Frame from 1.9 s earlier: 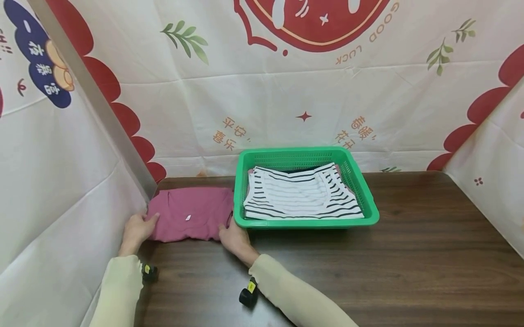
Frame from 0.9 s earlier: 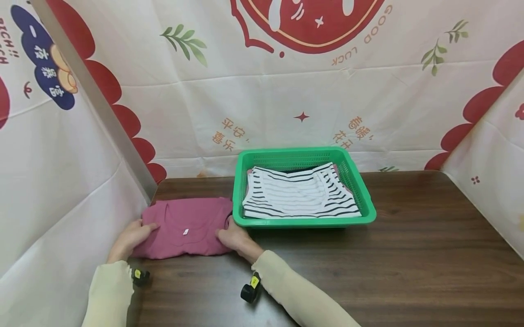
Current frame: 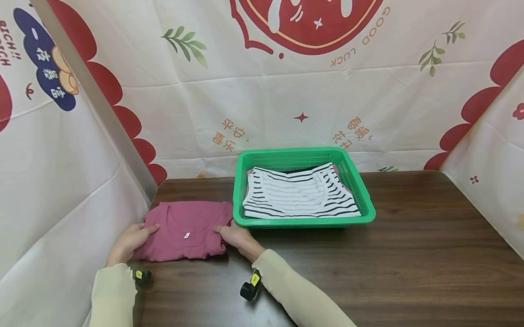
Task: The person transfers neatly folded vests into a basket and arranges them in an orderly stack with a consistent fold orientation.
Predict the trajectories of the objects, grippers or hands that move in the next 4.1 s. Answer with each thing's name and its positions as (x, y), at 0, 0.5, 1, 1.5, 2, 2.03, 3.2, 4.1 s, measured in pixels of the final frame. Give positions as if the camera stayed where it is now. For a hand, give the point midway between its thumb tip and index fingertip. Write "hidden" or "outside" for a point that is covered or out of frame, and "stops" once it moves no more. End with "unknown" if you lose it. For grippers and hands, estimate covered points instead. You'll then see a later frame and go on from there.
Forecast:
folded pink vest: (185, 231) (186, 231) (182, 232) (180, 232) (180, 227) (180, 227) (197, 206) (224, 194)
left hand: (165, 228) (164, 227) (165, 226) (163, 225) (161, 222) (161, 221) (172, 200) (195, 186)
right hand: (231, 221) (235, 218) (221, 225) (218, 224) (218, 221) (219, 220) (244, 199) (274, 187)

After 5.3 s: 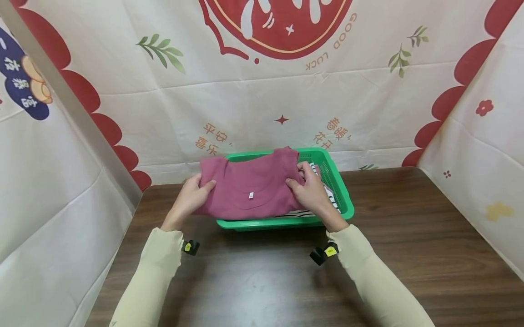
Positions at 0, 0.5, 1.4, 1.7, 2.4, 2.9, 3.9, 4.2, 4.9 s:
folded pink vest: (250, 186) (265, 183) (274, 183) (275, 186) (276, 187) (276, 189) stops
left hand: (222, 182) (237, 178) (247, 180) (250, 183) (251, 185) (252, 185) (250, 190) (249, 180) (257, 192)
right hand: (298, 175) (312, 172) (321, 171) (321, 172) (323, 175) (323, 176) (322, 177) (318, 179) (313, 187)

